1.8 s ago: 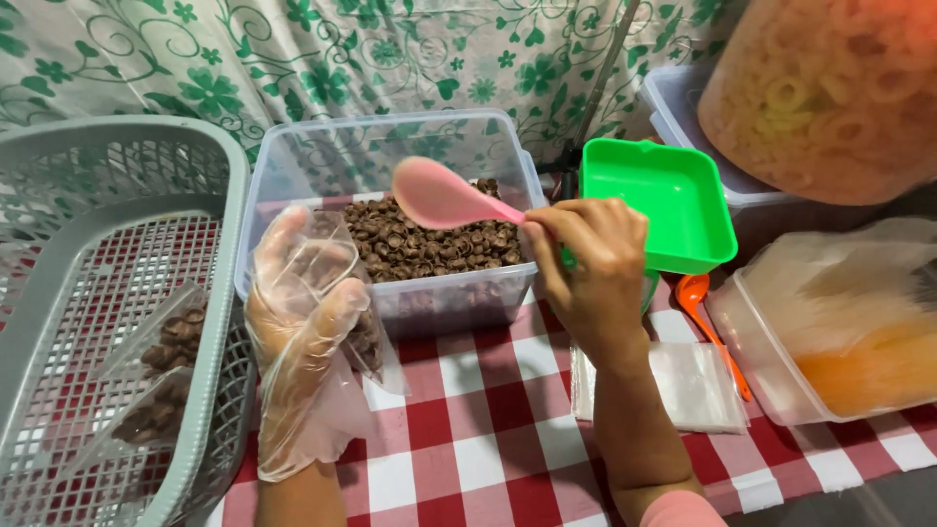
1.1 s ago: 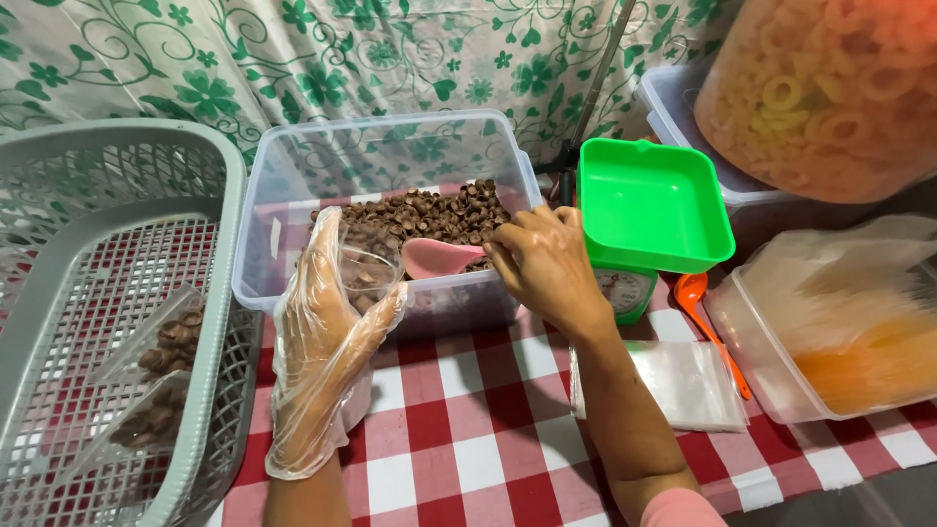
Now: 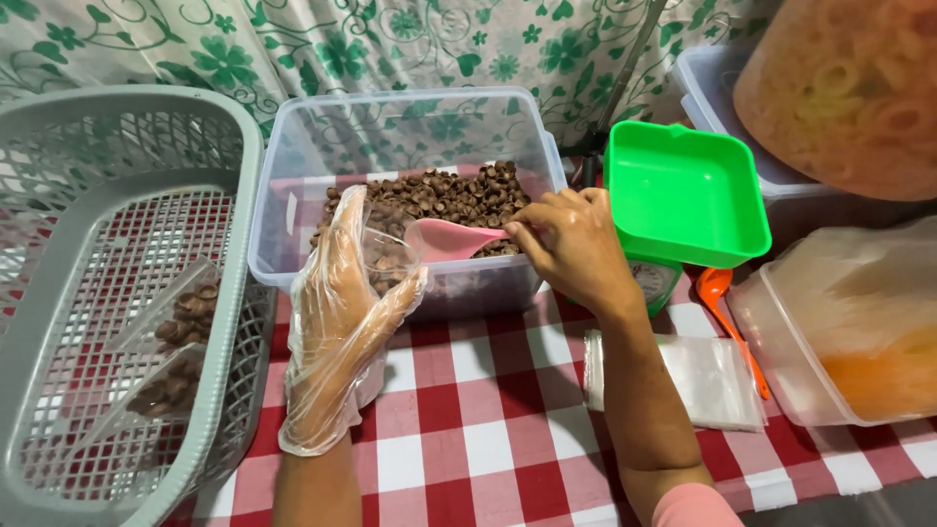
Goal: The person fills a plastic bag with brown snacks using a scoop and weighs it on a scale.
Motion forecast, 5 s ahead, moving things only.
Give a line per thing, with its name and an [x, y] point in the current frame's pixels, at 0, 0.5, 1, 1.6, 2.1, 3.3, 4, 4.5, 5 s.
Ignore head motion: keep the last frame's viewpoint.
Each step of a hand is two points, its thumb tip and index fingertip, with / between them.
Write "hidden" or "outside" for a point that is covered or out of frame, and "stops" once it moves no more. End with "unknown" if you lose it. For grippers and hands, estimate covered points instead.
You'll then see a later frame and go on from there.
pink plastic scoop: [463, 239] [440, 239] [444, 243] [443, 242] [447, 233] [451, 233] [453, 235] [454, 236] [456, 228]
right hand: [511, 233]/[514, 232] [482, 232]/[487, 240] [475, 238]/[484, 236] [483, 235]/[484, 235] [501, 219]/[502, 227] [502, 217]/[504, 226] [501, 218]/[504, 227] [502, 218]/[504, 224] [508, 210]/[511, 218]

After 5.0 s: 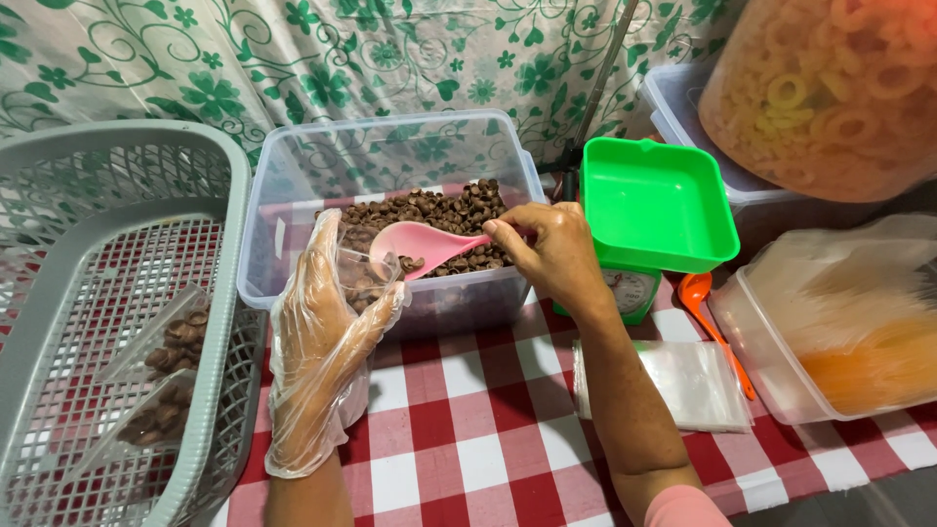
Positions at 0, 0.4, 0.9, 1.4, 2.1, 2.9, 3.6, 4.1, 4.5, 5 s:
pink plastic scoop: [438, 246] [436, 234] [443, 225] [452, 208] [409, 228] [435, 254] [430, 258] stops
left hand: [412, 292]/[335, 214] [405, 288]/[334, 217] [405, 287]/[332, 214] [409, 287]/[334, 211] [409, 284]/[319, 204] [394, 294]/[320, 210] [411, 288]/[324, 201] [402, 280]/[322, 195] [399, 275]/[318, 194] [404, 282]/[324, 203]
right hand: [487, 226]/[490, 234] [494, 222]/[495, 230] [504, 217]/[506, 226] [528, 205]/[526, 214] [480, 264]/[483, 255] [474, 237]/[484, 245] [459, 246]/[471, 251] [463, 242]/[478, 254] stops

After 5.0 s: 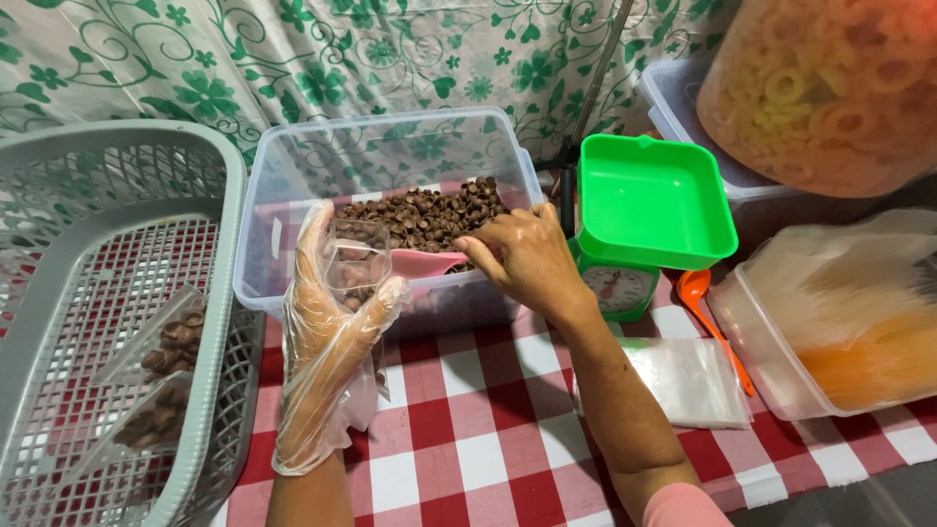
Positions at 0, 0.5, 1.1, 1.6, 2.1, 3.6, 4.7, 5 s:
pink plastic scoop: [429, 262] [433, 262] [429, 259] [427, 252] [426, 246] [451, 207] [411, 221] [412, 217]
clear plastic bag with brown snacks: [357, 293] [357, 292] [348, 290] [329, 285] [328, 285] [359, 282] [371, 282] [367, 279]
left hand: [401, 281]/[319, 202] [404, 283]/[322, 202] [397, 284]/[307, 199] [387, 281]/[291, 201] [387, 275]/[285, 200] [409, 276]/[312, 199] stops
right hand: [456, 242]/[476, 255] [467, 237]/[485, 253] [463, 245]/[480, 246] [469, 233]/[478, 237] [476, 222]/[487, 233] [523, 202]/[527, 218] [469, 259]/[489, 248] [482, 255]/[497, 244]

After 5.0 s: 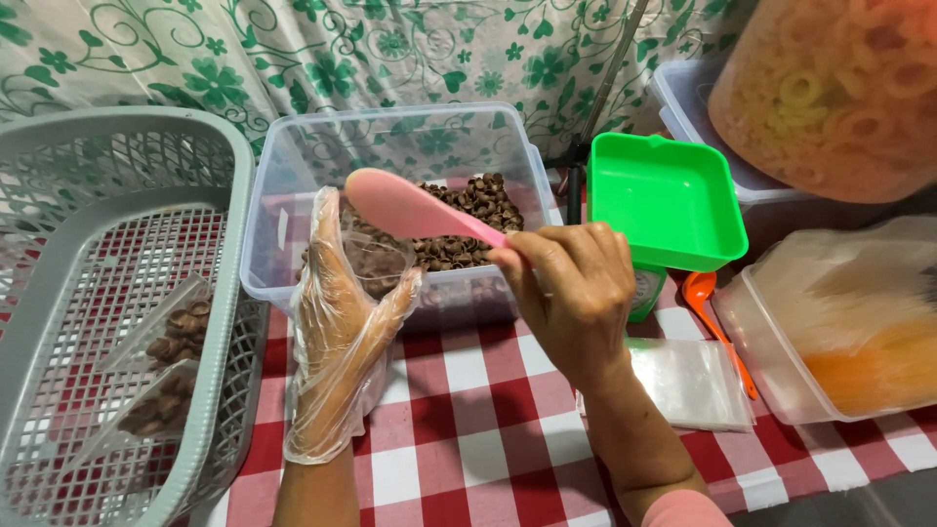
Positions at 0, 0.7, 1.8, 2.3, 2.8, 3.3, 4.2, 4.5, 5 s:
pink plastic scoop: [426, 212] [495, 237] [468, 250] [468, 249] [458, 258] [455, 258] stops
clear plastic bag with brown snacks: [376, 274] [360, 281] [366, 281] [366, 281] [365, 280] [363, 281] [350, 278] stops
left hand: [415, 272]/[326, 195] [400, 270]/[298, 192] [408, 271]/[317, 192] [410, 273]/[319, 193] [407, 273]/[313, 196] [406, 273]/[314, 195] [396, 268]/[291, 193] stops
right hand: [495, 253]/[510, 242] [531, 229]/[539, 247] [493, 238]/[515, 246] [493, 232]/[516, 244] [486, 243]/[513, 251] [487, 248]/[510, 251] [482, 249]/[498, 252] stops

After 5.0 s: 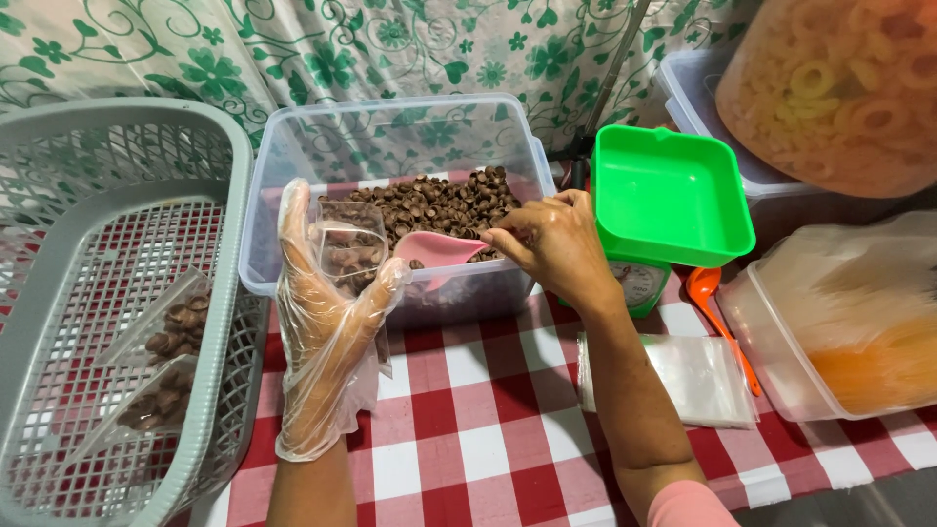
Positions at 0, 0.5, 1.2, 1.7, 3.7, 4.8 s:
pink plastic scoop: [449, 249] [443, 252] [439, 233] [461, 200] [464, 216] [421, 251]
clear plastic bag with brown snacks: [351, 272] [351, 273] [345, 271] [354, 272] [336, 292] [343, 272]
left hand: [399, 261]/[293, 183] [398, 263]/[294, 182] [391, 260]/[288, 186] [399, 258]/[294, 188] [350, 270]/[262, 181] [388, 263]/[292, 185]
right hand: [481, 239]/[495, 240] [476, 239]/[490, 243] [494, 213]/[500, 229] [533, 199]/[538, 215] [497, 219]/[510, 225] [463, 235]/[476, 247]

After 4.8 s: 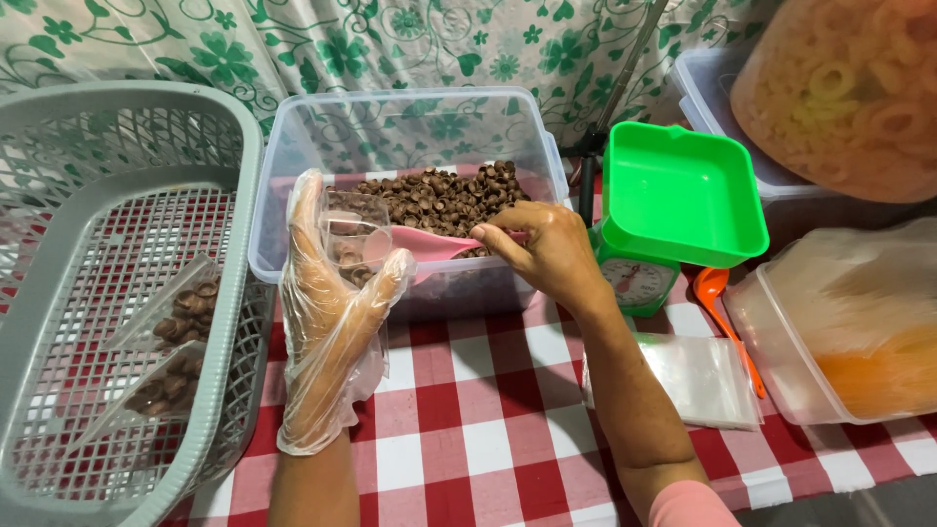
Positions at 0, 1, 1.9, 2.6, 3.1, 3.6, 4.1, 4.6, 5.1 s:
pink plastic scoop: [432, 244] [463, 208] [428, 207] [506, 226] [491, 224] [477, 221] [480, 224] [493, 227] [493, 227]
clear plastic bag with brown snacks: [356, 263] [360, 263] [378, 267] [364, 264] [360, 266] [358, 267] [366, 270] [392, 275] [462, 256]
left hand: [402, 255]/[306, 174] [401, 254]/[304, 177] [414, 265]/[324, 176] [413, 256]/[309, 172] [409, 265]/[300, 174] [407, 265]/[298, 175] [416, 270]/[311, 178] [444, 287]/[333, 190] [392, 209]/[394, 220]
right hand: [475, 230]/[487, 242] [530, 191]/[541, 225] [515, 261]/[526, 247] [552, 233]/[544, 236] [517, 225]/[500, 198] [502, 225]/[490, 215] [480, 251]/[493, 226] [435, 376]/[435, 243] [469, 300]/[462, 196]

